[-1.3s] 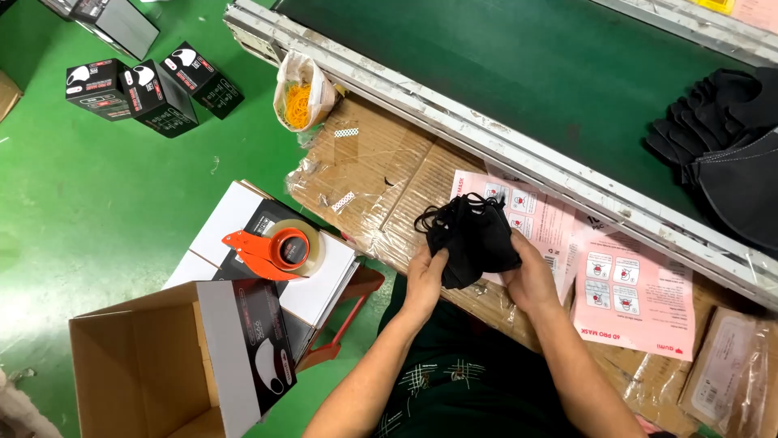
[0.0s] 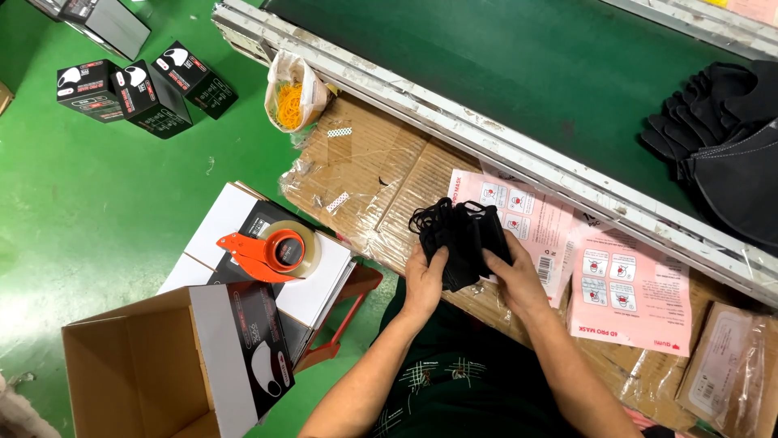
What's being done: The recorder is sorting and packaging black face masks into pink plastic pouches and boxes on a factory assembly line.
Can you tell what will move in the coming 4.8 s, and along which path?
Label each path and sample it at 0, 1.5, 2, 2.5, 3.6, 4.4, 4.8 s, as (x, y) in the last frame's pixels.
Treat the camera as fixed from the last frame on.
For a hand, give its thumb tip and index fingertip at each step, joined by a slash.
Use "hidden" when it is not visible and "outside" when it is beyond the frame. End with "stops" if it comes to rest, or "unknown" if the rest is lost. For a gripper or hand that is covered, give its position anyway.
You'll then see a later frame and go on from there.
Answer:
small stack of black masks: (462, 242) (521, 261) (564, 263) (511, 277) (527, 264) hidden hidden
pink plastic mask pouch: (513, 219) (513, 219) (459, 230) (449, 202) (466, 211) (509, 271) (491, 259)
left hand: (445, 249)/(450, 244) (450, 226)/(462, 205) (431, 281)/(428, 273) (456, 258)/(459, 252) (479, 269)/(475, 246) (475, 267)/(478, 256) (464, 250)/(470, 242)
right hand: (483, 253)/(484, 227) (536, 272)/(534, 253) (569, 273)/(571, 254) (520, 291)/(525, 267) (514, 267)/(513, 248) (546, 286)/(546, 253) (567, 239)/(570, 223)

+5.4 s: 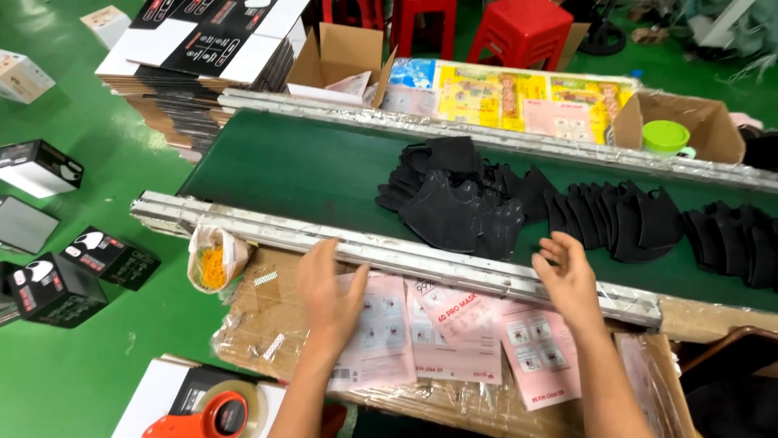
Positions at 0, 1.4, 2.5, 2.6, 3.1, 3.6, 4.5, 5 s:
thick bundle of black masks: (452, 207) (301, 249) (371, 193) (364, 192) (354, 192) (411, 208) (462, 224) (444, 234)
fanned pile of black masks: (523, 192) (523, 192) (523, 192) (523, 192) (480, 183) hidden hidden hidden
left hand: (364, 266)/(336, 238) (289, 265)/(270, 251) (366, 204)/(349, 195) (356, 198)/(339, 187) (350, 199)/(330, 191) (431, 244)/(413, 203) (456, 254)/(423, 179) (446, 267)/(409, 222)
right hand: (538, 256)/(551, 231) (410, 216)/(422, 152) (378, 249)/(370, 218) (422, 218)/(428, 184) (452, 203)/(460, 175) (420, 261)/(431, 216) (471, 251)/(485, 199) (453, 267)/(467, 212)

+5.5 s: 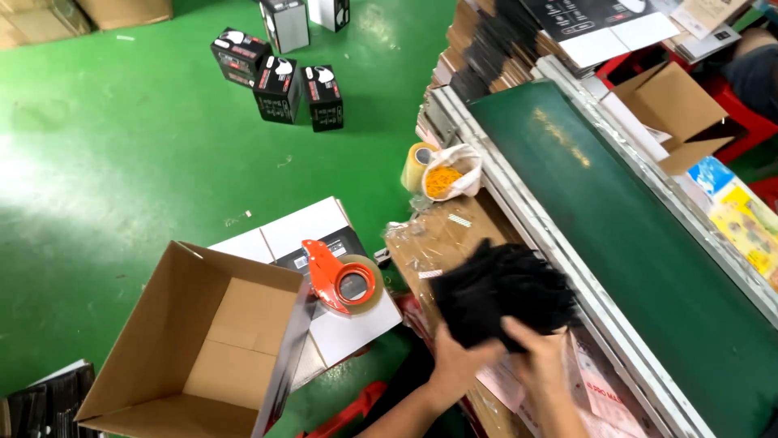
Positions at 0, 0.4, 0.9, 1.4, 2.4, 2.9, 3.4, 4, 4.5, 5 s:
thick bundle of black masks: (504, 296) (411, 304) (426, 335) (433, 338) outside outside outside outside outside outside
yellow rubber band: hidden hidden hidden (456, 160) (569, 382) outside hidden hidden hidden hidden
left hand: (501, 348)/(465, 294) (402, 315)/(389, 282) (414, 351)/(404, 315) (419, 353)/(411, 314) (560, 389)/(592, 401) outside outside outside unknown
right hand: (504, 323)/(519, 290) (468, 185)/(464, 179) (448, 183)/(453, 183) (465, 151)/(464, 152) (578, 393)/(575, 393) outside outside outside outside outside

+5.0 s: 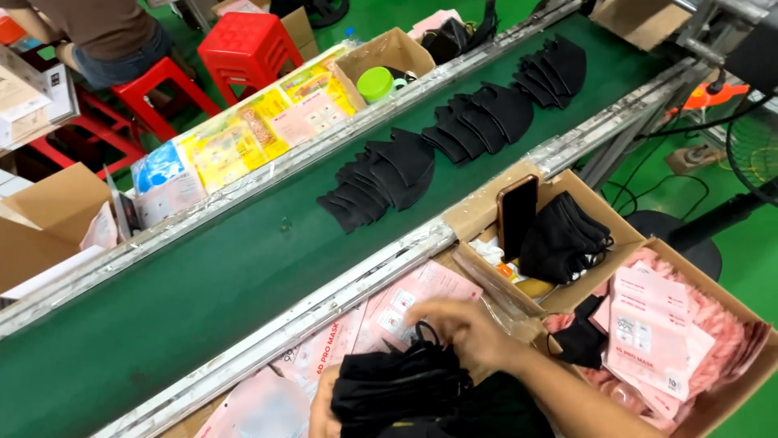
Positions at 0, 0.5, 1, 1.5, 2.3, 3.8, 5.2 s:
thick bundle of black masks: (399, 389) (440, 370) outside hidden hidden hidden hidden
stack of black masks: (379, 179) (379, 179) (379, 179) (379, 179) (370, 184) (388, 385) (349, 258)
fanned pile of black masks: (479, 122) (479, 122) (479, 122) (479, 122) (479, 122) (479, 122) (322, 218)
yellow rubber band: hidden (458, 406) outside hidden hidden hidden hidden
left hand: outside/(354, 392) (420, 396)/(399, 352) (554, 385)/(574, 336) (509, 390)/(516, 361) (370, 405)/(364, 381) (383, 400)/(365, 382) (304, 279)/(282, 259)
right hand: (452, 337)/(414, 311) (484, 429)/(467, 343) outside unknown

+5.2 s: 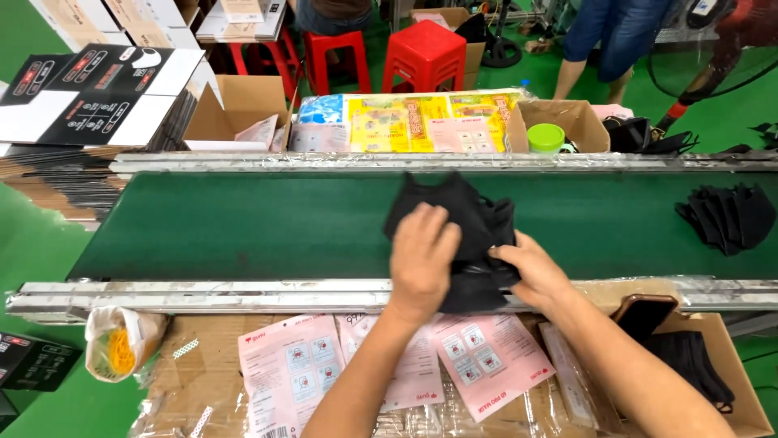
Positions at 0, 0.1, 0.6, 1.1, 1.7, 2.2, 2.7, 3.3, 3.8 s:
stack of black masks: (468, 262) (467, 248) (456, 251) (451, 244) (449, 248) (416, 228) (426, 207) (449, 216) (454, 243)
fanned pile of black masks: (727, 218) (727, 218) (727, 218) (727, 218) (727, 218) (719, 221) (562, 206) hidden hidden
left hand: (443, 252)/(447, 224) (470, 279)/(469, 238) (438, 263)/(436, 215) (446, 266)/(425, 212) (430, 260)/(424, 230) (404, 241)/(396, 228) (406, 239)/(404, 206) (430, 251)/(430, 211) (449, 265)/(434, 214)
right hand: (495, 247)/(485, 232) (496, 245)/(482, 235) (471, 267)/(474, 204) (459, 261)/(456, 220) (448, 258)/(450, 216) (694, 248)/(743, 213) (593, 216)/(587, 210) (500, 224)/(481, 222) (468, 272)/(465, 199)

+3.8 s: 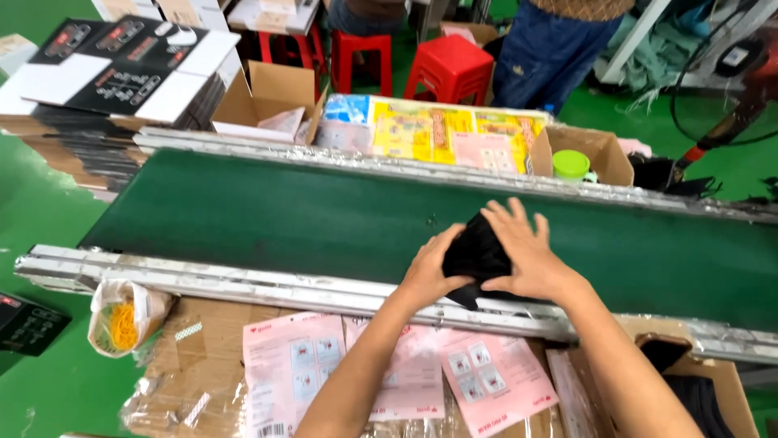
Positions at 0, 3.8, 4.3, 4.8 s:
stack of black masks: (477, 255) hidden hidden (334, 395)
right hand: (485, 286)/(492, 213) (173, 294)/(169, 282) (148, 285)/(147, 286) (128, 263)/(122, 258)

